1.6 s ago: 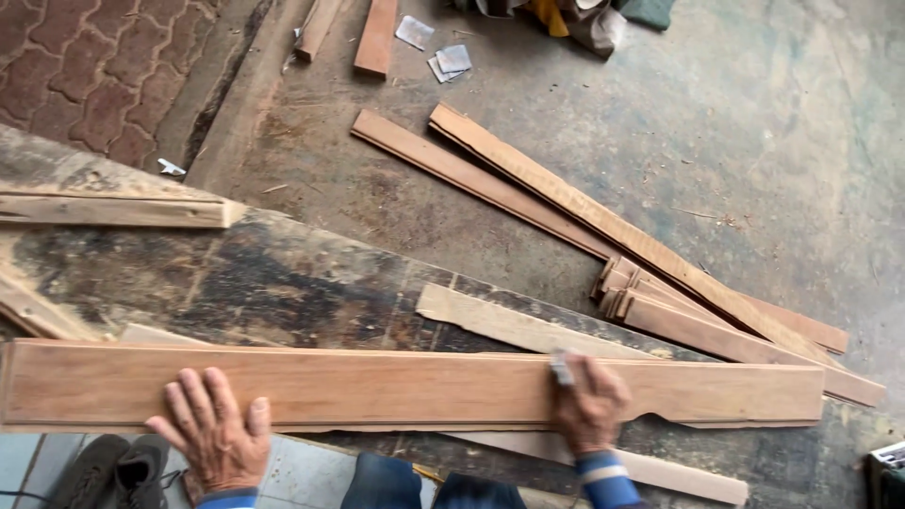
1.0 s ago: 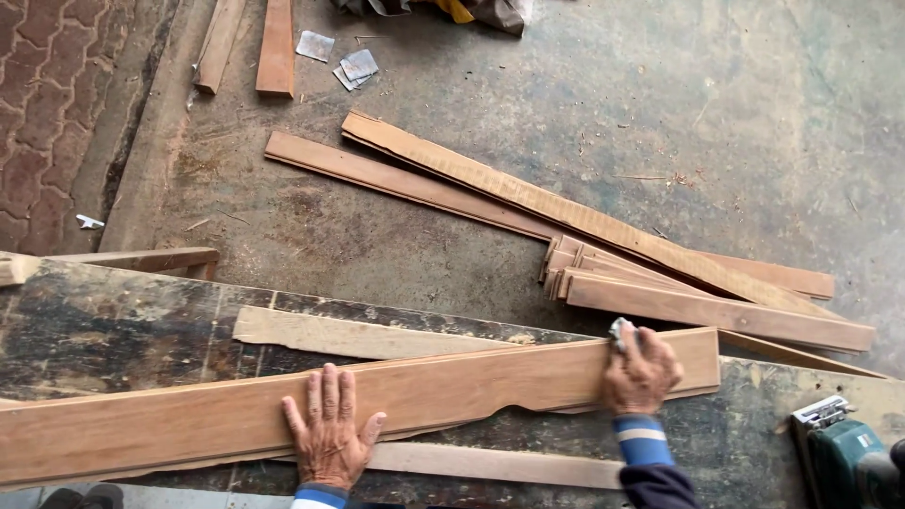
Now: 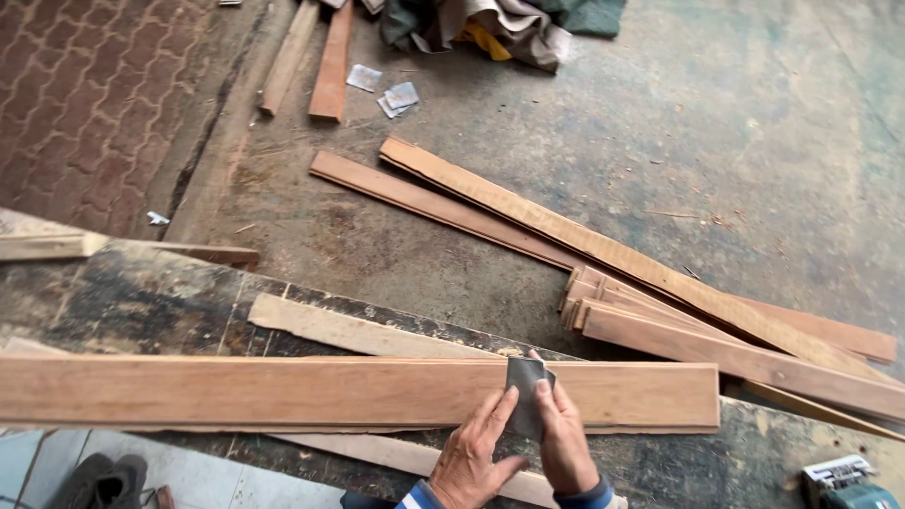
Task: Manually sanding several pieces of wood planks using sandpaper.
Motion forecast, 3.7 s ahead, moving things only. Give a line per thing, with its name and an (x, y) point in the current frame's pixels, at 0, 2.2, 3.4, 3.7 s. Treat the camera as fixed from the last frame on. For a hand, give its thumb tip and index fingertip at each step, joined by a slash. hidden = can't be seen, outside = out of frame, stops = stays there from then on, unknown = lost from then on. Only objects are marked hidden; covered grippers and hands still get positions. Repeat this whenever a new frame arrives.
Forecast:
wide reddish plank with a notched edge: (304, 394) (66, 402) (25, 407) (55, 399)
grey sandpaper sheet: (527, 393) hidden (190, 380) (66, 375)
left hand: (519, 465)/(505, 386) outside outside outside

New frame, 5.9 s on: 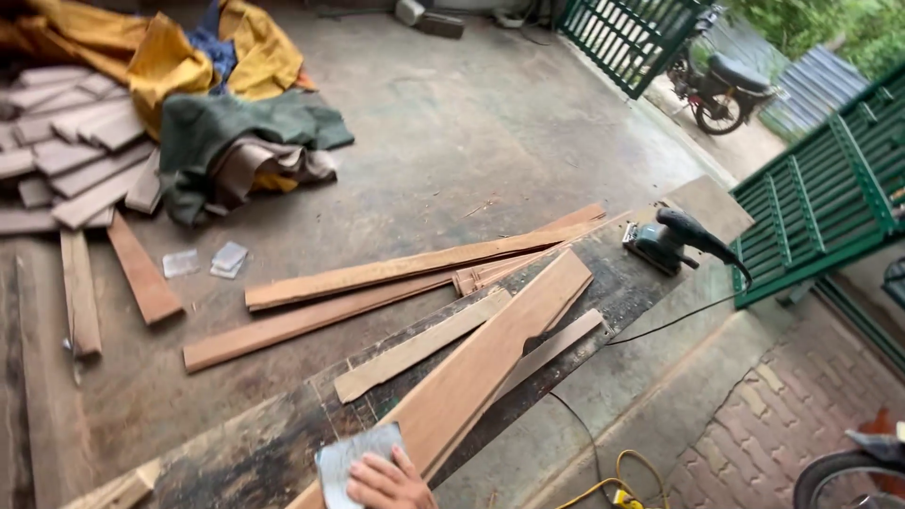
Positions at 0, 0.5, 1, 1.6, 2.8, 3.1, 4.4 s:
wide reddish plank with a notched edge: hidden hidden (242, 508) outside (244, 484) outside outside
grey sandpaper sheet: (359, 464) (252, 505) outside outside outside outside outside
right hand: (366, 499)/(355, 482) outside/(266, 500) unknown

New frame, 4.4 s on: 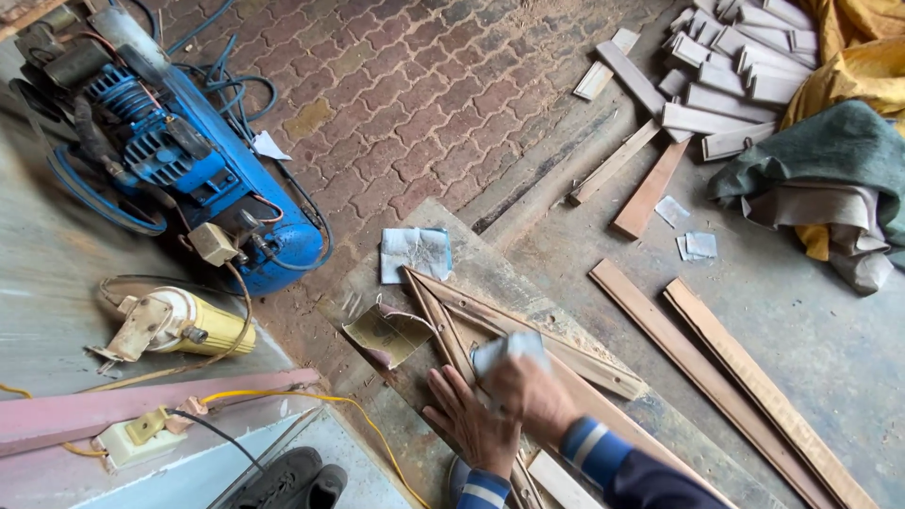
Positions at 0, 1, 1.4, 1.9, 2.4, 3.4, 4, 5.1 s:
wide reddish plank with a notched edge: (665, 467) (661, 488) outside outside outside outside outside outside
grey sandpaper sheet: (508, 356) (638, 323) outside (553, 495) (573, 499) (589, 497) (589, 490) outside
left hand: (530, 398)/(440, 367) (534, 391)/(461, 348) (541, 376)/(510, 341) (501, 408)/(480, 377) stops
right hand: (520, 383)/(499, 376) (637, 347)/(620, 332) outside outside outside/(543, 484) outside/(557, 482) outside/(563, 481) outside

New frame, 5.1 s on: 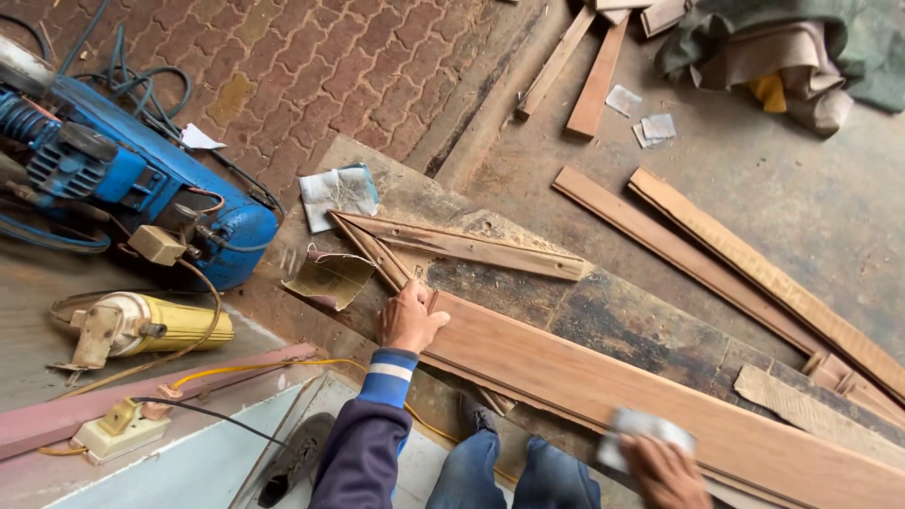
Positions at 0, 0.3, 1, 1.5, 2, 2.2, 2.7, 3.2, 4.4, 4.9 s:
wide reddish plank with a notched edge: (700, 421) (729, 433) (741, 452) (724, 443) (719, 446) (695, 442) (655, 430) (779, 450) (722, 439) (656, 399)
grey sandpaper sheet: (646, 440) (559, 409) (587, 394) (839, 473) outside outside outside outside hidden (454, 312)
left hand: (445, 316)/(424, 300) (446, 318)/(423, 303) (431, 317)/(410, 299) (622, 360)/(611, 319) (662, 381)/(651, 340) (638, 373)/(626, 334) (606, 352)/(622, 325) (810, 443)/(822, 407) outside/(867, 490) (430, 322)/(419, 316)
right hand: (636, 464)/(618, 435) (555, 435)/(543, 410) (570, 415)/(569, 379) (775, 473)/(786, 450) (881, 503)/(901, 485) (873, 503)/(884, 479) outside outside unknown

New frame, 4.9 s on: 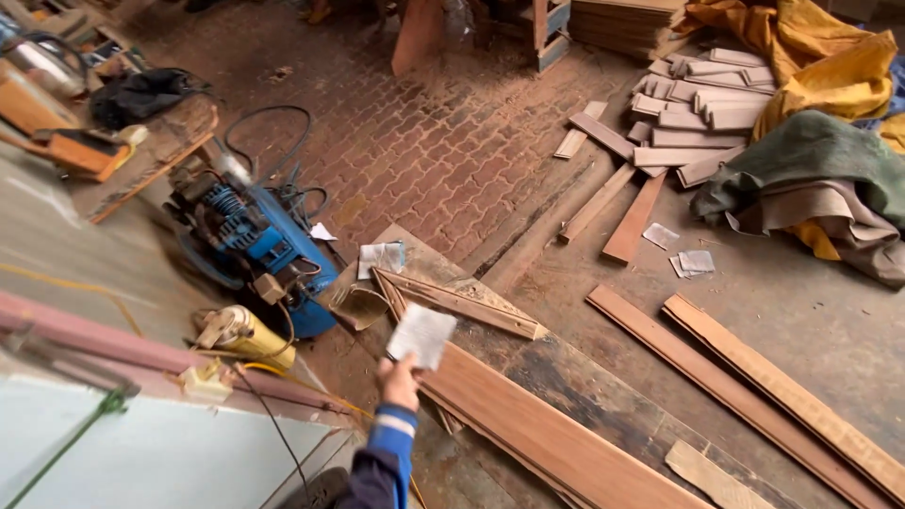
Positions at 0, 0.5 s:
grey sandpaper sheet: (421, 336) (405, 294)
left hand: (412, 353)/(407, 349) (542, 406)/(542, 368)

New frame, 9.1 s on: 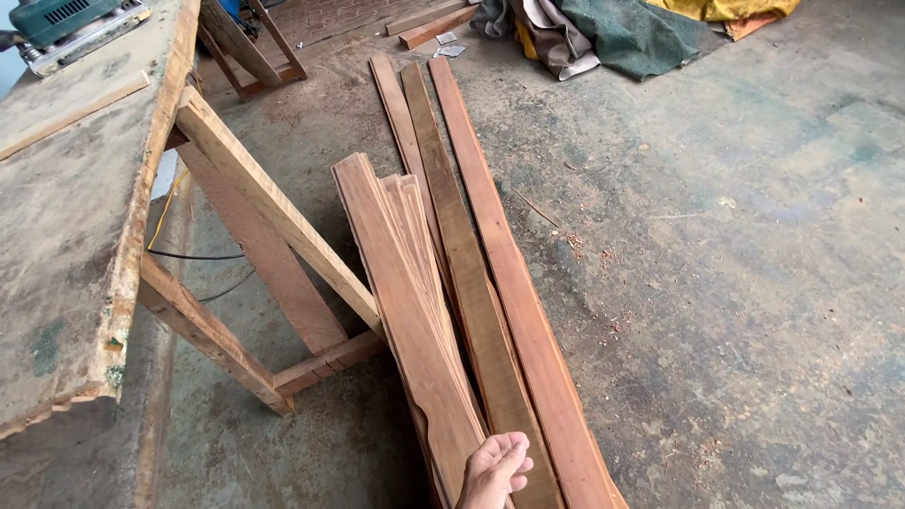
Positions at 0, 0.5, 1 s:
long yellowish-brown plank: (474, 290) (494, 298) (506, 304)
left hand: (518, 442)/(525, 441) (553, 457)/(556, 459) (561, 465)/(562, 465)

